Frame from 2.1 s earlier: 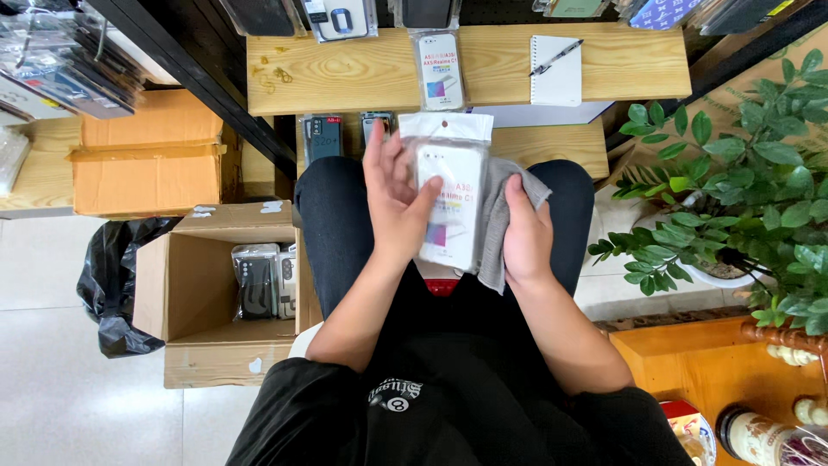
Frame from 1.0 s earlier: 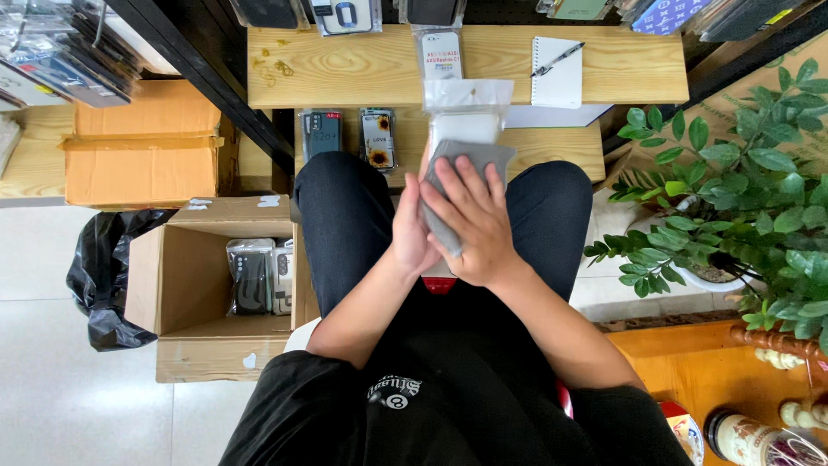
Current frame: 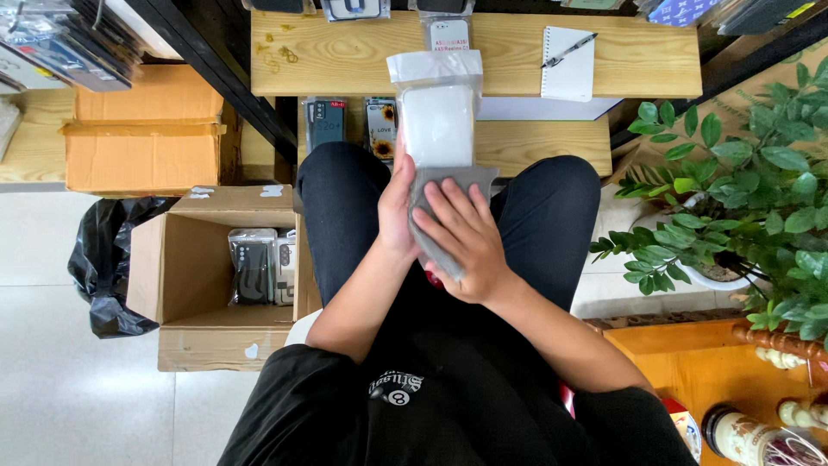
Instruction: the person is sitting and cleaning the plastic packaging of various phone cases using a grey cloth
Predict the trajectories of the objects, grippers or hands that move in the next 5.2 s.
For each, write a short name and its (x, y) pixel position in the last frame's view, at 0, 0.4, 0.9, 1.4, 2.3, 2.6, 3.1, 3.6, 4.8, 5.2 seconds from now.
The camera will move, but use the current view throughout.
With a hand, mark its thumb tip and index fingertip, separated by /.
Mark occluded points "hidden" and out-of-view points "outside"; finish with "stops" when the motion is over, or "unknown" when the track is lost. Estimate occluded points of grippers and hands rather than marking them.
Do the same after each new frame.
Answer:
bagged clear phone cases with white inserts: (437, 140) (477, 203) (435, 152) (459, 170) (475, 156) (471, 211) (473, 186) (470, 198) (477, 202) (452, 181)
grey cloth: (449, 214) (495, 142) (520, 192) (508, 187) (469, 189) (504, 170) (468, 193) (512, 187) (511, 195) (510, 184)
left hand: (405, 161)/(401, 119) (472, 200)/(476, 138) (402, 166)/(397, 111) (433, 184)/(428, 125) (406, 176)/(446, 137) (472, 215)/(469, 151) (465, 203)/(478, 191) (478, 206)/(490, 174) (472, 218)/(479, 176) (440, 176)/(438, 149)
right hand: (421, 267)/(413, 212) (481, 162)/(489, 102) (546, 198)/(539, 150) (499, 217)/(499, 159) (431, 234)/(431, 184) (490, 212)/(490, 152) (431, 233)/(424, 191) (517, 167)/(502, 143) (520, 154)/(502, 147) (507, 194)/(498, 154)

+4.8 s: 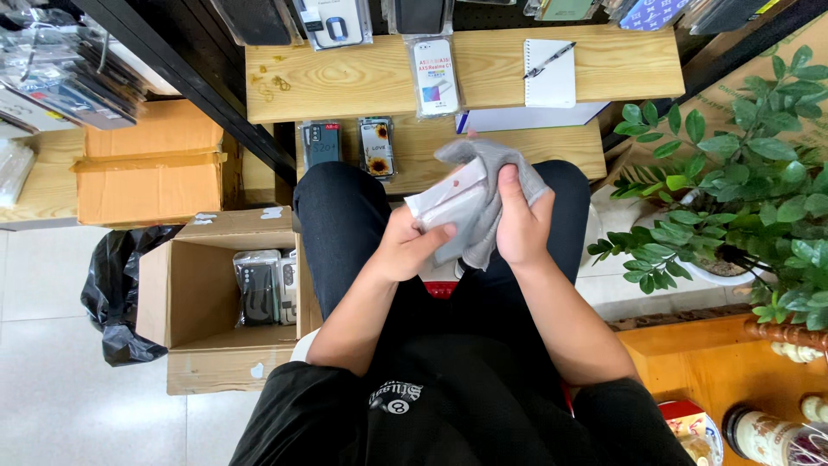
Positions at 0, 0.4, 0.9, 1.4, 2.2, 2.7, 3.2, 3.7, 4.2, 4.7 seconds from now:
bagged clear phone cases with white inserts: (458, 210) (430, 191) (383, 179) (399, 171) (438, 201) (456, 207) (425, 200) (438, 199) (436, 210) (436, 199)
grey cloth: (489, 201) (483, 191) (463, 210) (459, 240) (452, 176) (504, 161) (471, 180) (508, 189) (459, 175) (497, 176)
left hand: (455, 226)/(458, 185) (419, 187)/(415, 162) (356, 161)/(353, 142) (379, 175)/(362, 123) (410, 201)/(428, 165) (445, 213)/(436, 152) (409, 208)/(407, 137) (418, 212)/(416, 144) (440, 221)/(442, 156) (423, 204)/(417, 136)
right hand: (493, 162)/(477, 156) (480, 200)/(469, 163) (458, 214)/(454, 184) (462, 211)/(454, 216) (421, 231)/(415, 181) (520, 162)/(513, 119) (466, 207)/(467, 161) (538, 169)/(520, 138) (444, 213)/(441, 171) (519, 181)/(512, 146)

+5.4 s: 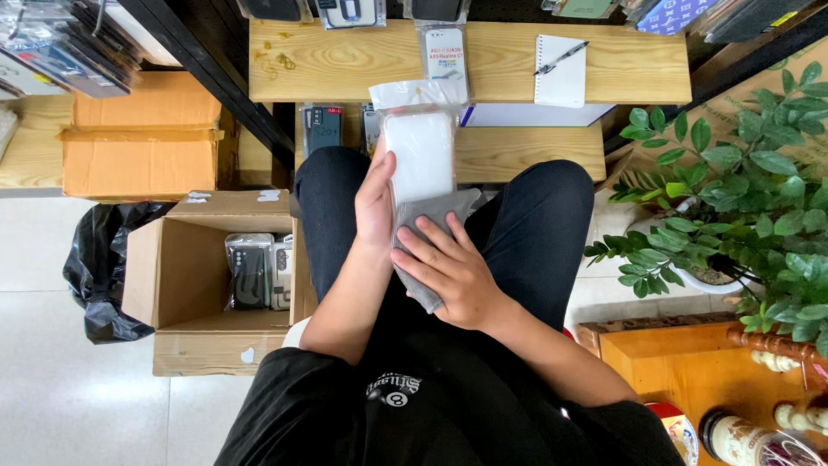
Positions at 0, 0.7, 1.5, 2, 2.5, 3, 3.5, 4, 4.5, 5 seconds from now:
bagged clear phone cases with white inserts: (420, 162) (399, 164) (420, 188) (442, 193) (452, 213) (441, 198) (447, 174) (440, 214) (437, 180) (441, 170)
grey cloth: (433, 236) (458, 249) (446, 234) (450, 218) (493, 155) (496, 188) (473, 194) (484, 210) (478, 202) (483, 210)
left hand: (390, 152)/(394, 110) (360, 142)/(385, 124) (386, 167)/(437, 140) (407, 155)/(441, 134) (434, 203)/(482, 179) (426, 182)/(466, 150) (467, 194)/(443, 144) (417, 178)/(437, 161) (421, 149)/(434, 156) (420, 139)/(435, 145)
right hand: (402, 294)/(391, 255) (465, 228)/(454, 202) (434, 269)/(424, 229) (412, 273)/(398, 227) (489, 152)/(477, 114) (515, 150)/(483, 159) (484, 155)/(485, 165) (474, 152)/(489, 170) (479, 161)/(481, 174) (479, 169)/(466, 185)

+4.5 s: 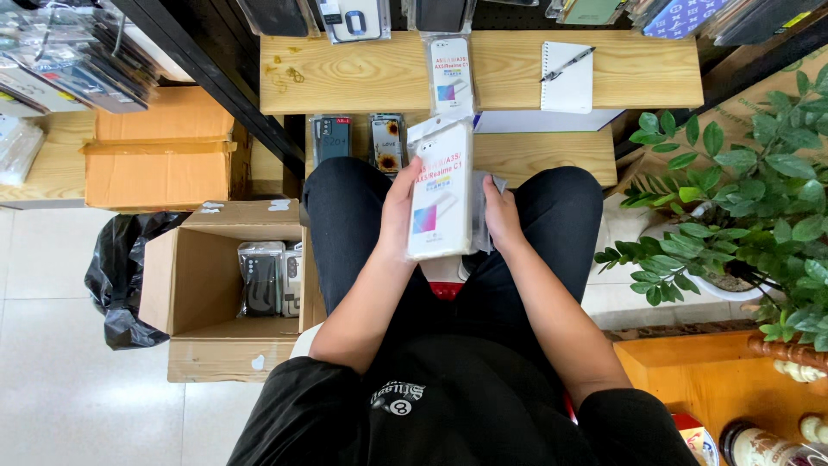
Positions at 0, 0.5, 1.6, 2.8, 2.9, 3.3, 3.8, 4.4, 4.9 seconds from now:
bagged clear phone cases with white inserts: (440, 189) (443, 179) (403, 154) (451, 66) stops
grey cloth: (483, 210) (489, 217) (454, 235) (458, 118) (456, 117) (462, 119) (447, 167) (510, 111) (483, 95)
left hand: (423, 158)/(436, 165) (421, 149)/(437, 155) (381, 146)/(390, 152) (466, 218)/(459, 195) (470, 221)/(464, 199) (462, 195)/(452, 174) (449, 156)/(438, 143) (449, 165)/(441, 167) (398, 158)/(376, 137)
right hand: (482, 169)/(485, 181) (483, 176)/(471, 192) (450, 193)/(448, 196) (456, 74)/(453, 91) (450, 74)/(447, 90) (464, 84)/(465, 82) (468, 167)/(448, 135) (515, 82)/(517, 92) (489, 78)/(496, 88)

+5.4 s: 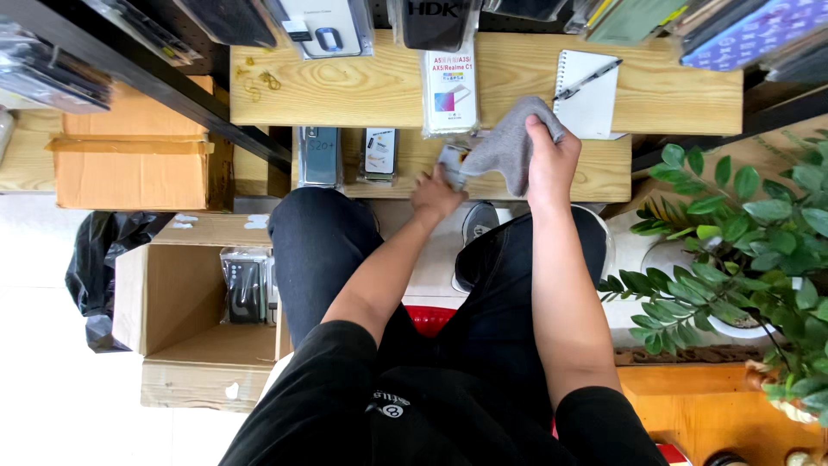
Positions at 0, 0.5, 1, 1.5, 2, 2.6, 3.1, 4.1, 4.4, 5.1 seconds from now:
grey cloth: (510, 146) (549, 192) (506, 234) (499, 238) (461, 231) (449, 243) (428, 279) (493, 329) (433, 297) (434, 352)
bagged sunflower LOVE phone case: (453, 166) (482, 227) (478, 216) (457, 231) (447, 249) (435, 275) (435, 285) (437, 324) (427, 350) (423, 295)
left hand: (473, 199)/(444, 170) (491, 241)/(475, 207) (488, 244)/(452, 185) (445, 234)/(446, 176) (444, 243)/(443, 178) (441, 263)/(448, 212) (403, 267)/(448, 223) (431, 282)/(434, 219) (391, 288)/(445, 254) (400, 267)/(411, 211)
right hand: (525, 116)/(529, 130) (579, 172)/(575, 172) (485, 210)/(493, 196) (480, 210)/(486, 195) (469, 265)/(469, 209) (461, 243)/(461, 190) (412, 334)/(423, 244) (516, 383)/(505, 279) (416, 340)/(411, 273) (414, 398)/(399, 346)

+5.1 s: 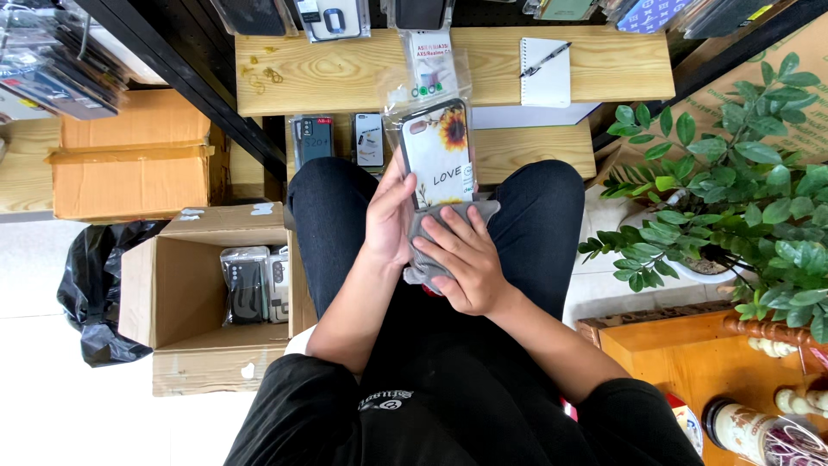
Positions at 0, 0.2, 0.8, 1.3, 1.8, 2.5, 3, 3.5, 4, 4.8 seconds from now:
grey cloth: (446, 239) (457, 253) (466, 166) (461, 197) (452, 230) (462, 179) (438, 238) (503, 208) (507, 194) (486, 213)
bagged sunflower LOVE phone case: (437, 159) (425, 157) (453, 195) (441, 174) (410, 155) (458, 192) (434, 161) (406, 149) (431, 162) (418, 163)
left hand: (408, 177)/(413, 130) (399, 166)/(401, 122) (442, 212)/(451, 157) (414, 192)/(419, 136) (378, 167)/(374, 116) (445, 210)/(450, 149) (416, 188)/(411, 126) (387, 163)/(377, 133) (453, 181)/(449, 149) (443, 181)/(433, 152)
right hand: (433, 280)/(415, 241) (490, 261)/(453, 226) (458, 226)/(443, 155) (449, 221)/(462, 169) (446, 251)/(448, 216) (463, 210)/(459, 152) (426, 261)/(417, 224) (522, 204)/(533, 178) (506, 206)/(536, 174) (487, 211)/(507, 176)

